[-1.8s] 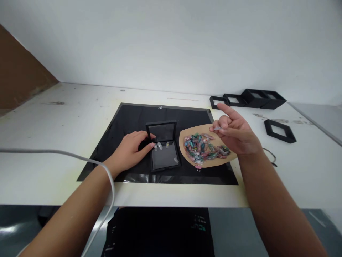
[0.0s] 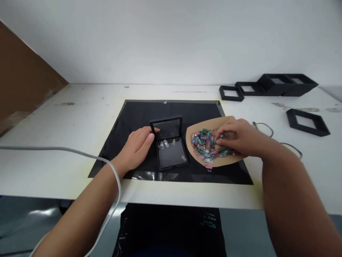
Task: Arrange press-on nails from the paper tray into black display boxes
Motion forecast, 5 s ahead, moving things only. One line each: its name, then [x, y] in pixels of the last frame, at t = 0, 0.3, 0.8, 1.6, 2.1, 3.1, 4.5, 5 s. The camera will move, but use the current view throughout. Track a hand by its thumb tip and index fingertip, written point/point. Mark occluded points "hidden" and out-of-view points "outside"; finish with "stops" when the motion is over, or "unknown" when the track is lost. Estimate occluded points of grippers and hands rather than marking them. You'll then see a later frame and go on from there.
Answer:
translucent jeweled press-on nail: hidden [222, 133] [222, 143] [228, 154] [222, 145] [192, 179] [176, 150] [177, 149]
left hand: [153, 133]/[159, 131] [151, 133]/[159, 131] [152, 132]/[159, 135] [152, 131]/[159, 133] [152, 133]/[158, 136] [152, 132]/[154, 125] [153, 134]/[158, 138] [153, 134]/[159, 134]
right hand: [216, 140]/[217, 141] [224, 135]/[226, 138] [223, 136]/[228, 144] [232, 148]/[234, 153] [223, 134]/[226, 149] [198, 177]/[199, 181] [177, 153]/[177, 149] [179, 150]/[177, 147]

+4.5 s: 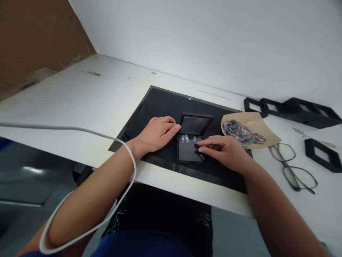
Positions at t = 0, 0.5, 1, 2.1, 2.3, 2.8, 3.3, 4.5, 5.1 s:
translucent jeweled press-on nail: [197, 146] [198, 146] [198, 147] [197, 144] [197, 145] [196, 144] [195, 144] [195, 139] [194, 137]
right hand: [199, 149]/[196, 146] [199, 147]/[198, 144] [204, 145]/[197, 146] [200, 146]/[195, 139] [203, 145]/[195, 143] [201, 141]/[197, 138] [199, 145]/[192, 142] [201, 139]/[193, 139] [196, 134]/[207, 140]

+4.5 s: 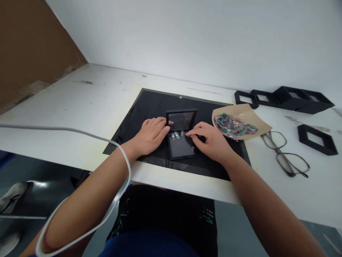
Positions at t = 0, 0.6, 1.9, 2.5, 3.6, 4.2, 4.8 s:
small translucent press-on nail: [192, 148] [192, 148] [186, 145] [190, 144] [223, 155] [234, 163] [190, 147]
right hand: [192, 135]/[185, 135] [188, 130]/[199, 135] [189, 145]/[186, 148] [192, 144]/[193, 149] [224, 150]/[225, 165] [231, 154]/[236, 174] [192, 144]/[199, 156]

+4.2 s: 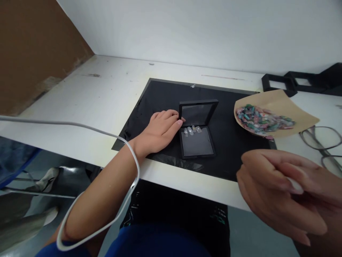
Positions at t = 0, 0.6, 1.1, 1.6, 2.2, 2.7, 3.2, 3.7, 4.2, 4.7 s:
small translucent press-on nail: [294, 186] [208, 146] [206, 139] [201, 140] [205, 141] [204, 140] [207, 142] [206, 134] [203, 130] [202, 129]
left hand: [180, 119]/[184, 123] [181, 120]/[183, 125] [182, 120]/[183, 125] [182, 120]/[183, 125] [183, 123]/[183, 124] [182, 122]/[183, 124] [183, 122]/[183, 124] [183, 124]/[183, 124] [182, 121]/[183, 124] [181, 122]/[182, 115]
right hand: [276, 163]/[285, 194] [208, 143]/[216, 157] [207, 143]/[209, 141] [204, 142]/[200, 139] [207, 142]/[207, 146] [210, 139]/[204, 144] [206, 145]/[209, 140] [210, 136]/[207, 134] [206, 132]/[201, 129] [207, 130]/[200, 126]

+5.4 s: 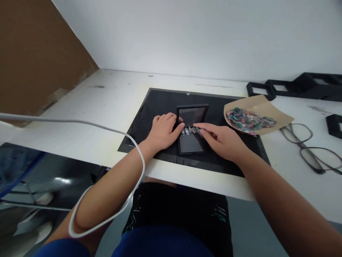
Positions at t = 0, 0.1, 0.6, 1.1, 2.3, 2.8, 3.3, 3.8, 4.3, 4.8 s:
left hand: [182, 123]/[181, 123] [183, 122]/[181, 124] [186, 123]/[183, 124] [186, 127]/[182, 124] [183, 118]/[180, 120] [179, 120]/[174, 128] [190, 141]/[186, 145] [192, 139]/[188, 144] [192, 141]/[188, 145] [186, 135]/[184, 139]
right hand: [202, 131]/[194, 126] [201, 130]/[192, 125] [203, 126]/[191, 126] [208, 125]/[193, 129] [236, 117]/[215, 129] [259, 99]/[256, 105] [242, 122]/[239, 121] [242, 122]/[241, 124] [252, 125]/[247, 123] [254, 125]/[246, 121]

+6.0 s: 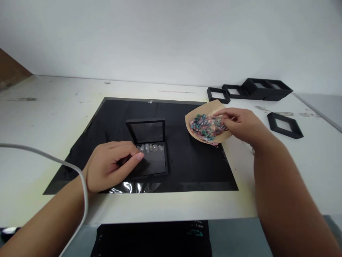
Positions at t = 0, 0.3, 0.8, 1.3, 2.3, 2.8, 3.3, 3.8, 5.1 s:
silver glitter press-on nail: hidden hidden [225, 111] [232, 125] [153, 172] [144, 176] [109, 199] [103, 205] [131, 167]
left hand: [140, 156]/[136, 163] [142, 156]/[137, 164] [143, 159]/[139, 165] [144, 160]/[138, 167] [159, 185]/[158, 165] [153, 187]/[143, 168] [91, 254]/[111, 198] outside/[106, 191] [133, 173]/[134, 161]
right hand: [224, 120]/[214, 118] [214, 133]/[209, 133] [222, 109]/[227, 115] [235, 115]/[229, 132] [153, 170]/[152, 175] unknown

